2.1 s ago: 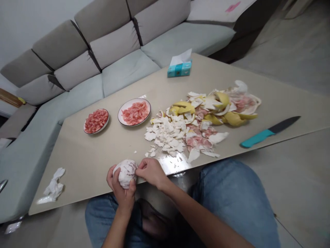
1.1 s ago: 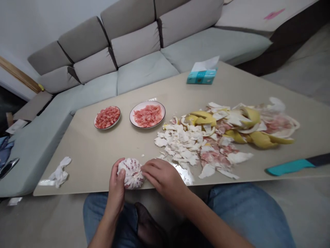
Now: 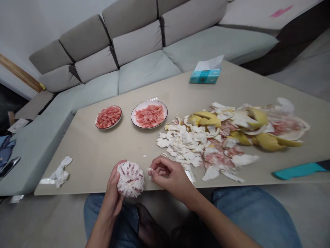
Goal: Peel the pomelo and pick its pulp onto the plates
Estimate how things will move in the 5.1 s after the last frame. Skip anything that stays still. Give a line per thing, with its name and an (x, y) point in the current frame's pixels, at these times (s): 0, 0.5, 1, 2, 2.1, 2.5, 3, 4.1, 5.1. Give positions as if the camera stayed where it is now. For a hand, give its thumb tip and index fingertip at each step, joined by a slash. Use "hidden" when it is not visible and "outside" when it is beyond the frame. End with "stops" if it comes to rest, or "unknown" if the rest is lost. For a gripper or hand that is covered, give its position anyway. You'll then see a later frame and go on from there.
peeled pomelo with white pith: (130, 179) (131, 175) (136, 171) (132, 177) (131, 177) (129, 174) (130, 178) (134, 179) (136, 174)
left hand: (120, 169)/(124, 161) (123, 171)/(123, 158) (139, 186)/(130, 167) (127, 181)/(133, 175) (127, 181)/(132, 175) (127, 178)/(129, 177) (129, 178)/(131, 177) (129, 175)/(131, 175) (139, 181)/(133, 162)
right hand: (153, 172)/(152, 172) (174, 156)/(168, 154) (170, 155)/(165, 154) (135, 177)/(134, 180) (135, 177)/(134, 180) (132, 176)/(131, 180) (135, 176)/(134, 179) (140, 177)/(135, 179) (171, 149)/(165, 147)

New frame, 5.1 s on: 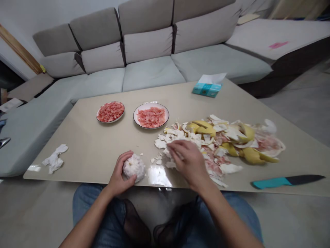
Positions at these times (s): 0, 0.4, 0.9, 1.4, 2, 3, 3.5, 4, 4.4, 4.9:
left hand: (136, 175)/(133, 157) (136, 173)/(133, 151) (136, 173)/(133, 152) (132, 168)/(127, 152) (127, 163)/(129, 162) (126, 163)/(128, 160) (127, 159)/(130, 160) (131, 158)/(134, 160) (132, 160)/(135, 162) (129, 165)/(133, 163)
right hand: (171, 149)/(166, 147) (134, 162)/(133, 163) (134, 160)/(132, 161) (155, 157)/(155, 156) (140, 160)/(135, 160) (132, 160)/(128, 161) (131, 164)/(131, 161) (137, 162)/(134, 163) (139, 165)/(135, 165) (136, 167)/(132, 167)

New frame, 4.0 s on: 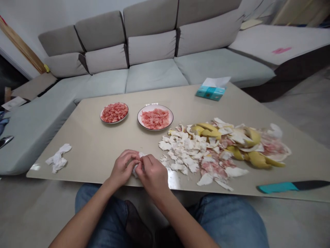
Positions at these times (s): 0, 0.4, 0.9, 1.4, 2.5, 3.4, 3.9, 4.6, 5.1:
peeled pomelo with white pith: (139, 164) (141, 164) (138, 169) (139, 166) (144, 167) (142, 170) (148, 173) (141, 167) (140, 167)
left hand: (137, 159)/(139, 161) (138, 161)/(141, 164) (135, 166)/(139, 164) (135, 167)/(137, 166) (139, 167)/(138, 170) (129, 157)/(130, 158) (187, 144)/(187, 150) (142, 178)/(141, 154) (146, 176)/(141, 154)
right hand: (143, 163)/(140, 164) (145, 166)/(141, 167) (142, 168)/(139, 168) (141, 169)/(138, 172) (144, 172)/(146, 154) (140, 178)/(147, 158) (168, 183)/(162, 186) (153, 173)/(151, 163) (147, 164)/(144, 165)

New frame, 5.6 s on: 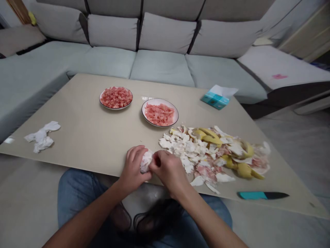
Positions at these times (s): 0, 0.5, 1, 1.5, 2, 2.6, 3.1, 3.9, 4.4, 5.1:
peeled pomelo with white pith: (145, 161) (143, 161) (142, 161) (139, 161) (136, 159) (147, 166) (147, 165) (148, 163) (148, 163) (144, 160)
left hand: (146, 170)/(146, 151) (147, 170)/(142, 150) (147, 172)/(141, 147) (144, 173)/(143, 149) (144, 170)/(143, 149) (148, 178)/(149, 153) (147, 182)/(145, 150) (149, 170)/(144, 152) (150, 172)/(144, 150) (142, 153)/(138, 145)
right hand: (159, 160)/(156, 160) (184, 151)/(180, 148) (170, 156)/(163, 153) (147, 162)/(144, 162) unknown

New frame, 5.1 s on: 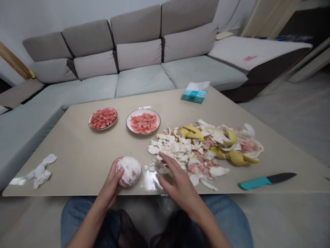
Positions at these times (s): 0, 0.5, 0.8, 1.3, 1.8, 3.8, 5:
left hand: (123, 166)/(124, 158) (120, 164)/(132, 165) (130, 182)/(127, 160) (128, 178)/(128, 162) (124, 186)/(131, 165) (127, 184)/(133, 162) (120, 176)/(129, 161)
right hand: (161, 173)/(161, 152) (131, 182)/(134, 158) (130, 180)/(131, 160) (129, 176)/(129, 163) (127, 184)/(128, 163) unknown

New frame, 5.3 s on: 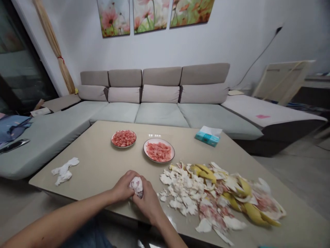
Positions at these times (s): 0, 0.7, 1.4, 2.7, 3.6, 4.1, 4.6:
peeled pomelo with white pith: (136, 187) (137, 185) (137, 183) (142, 188) (141, 182) (143, 178) (145, 179)
left hand: (131, 191)/(140, 180) (136, 191)/(135, 178) (134, 190)/(137, 177) (142, 192)/(141, 182) (138, 188)/(141, 170) (141, 189)/(143, 170) (141, 187)/(147, 171)
right hand: (135, 194)/(138, 176) (135, 191)/(138, 176) (136, 194)/(137, 178) (141, 192)/(140, 179) (140, 187)/(141, 172) (144, 185)/(145, 171) (145, 185)/(148, 174)

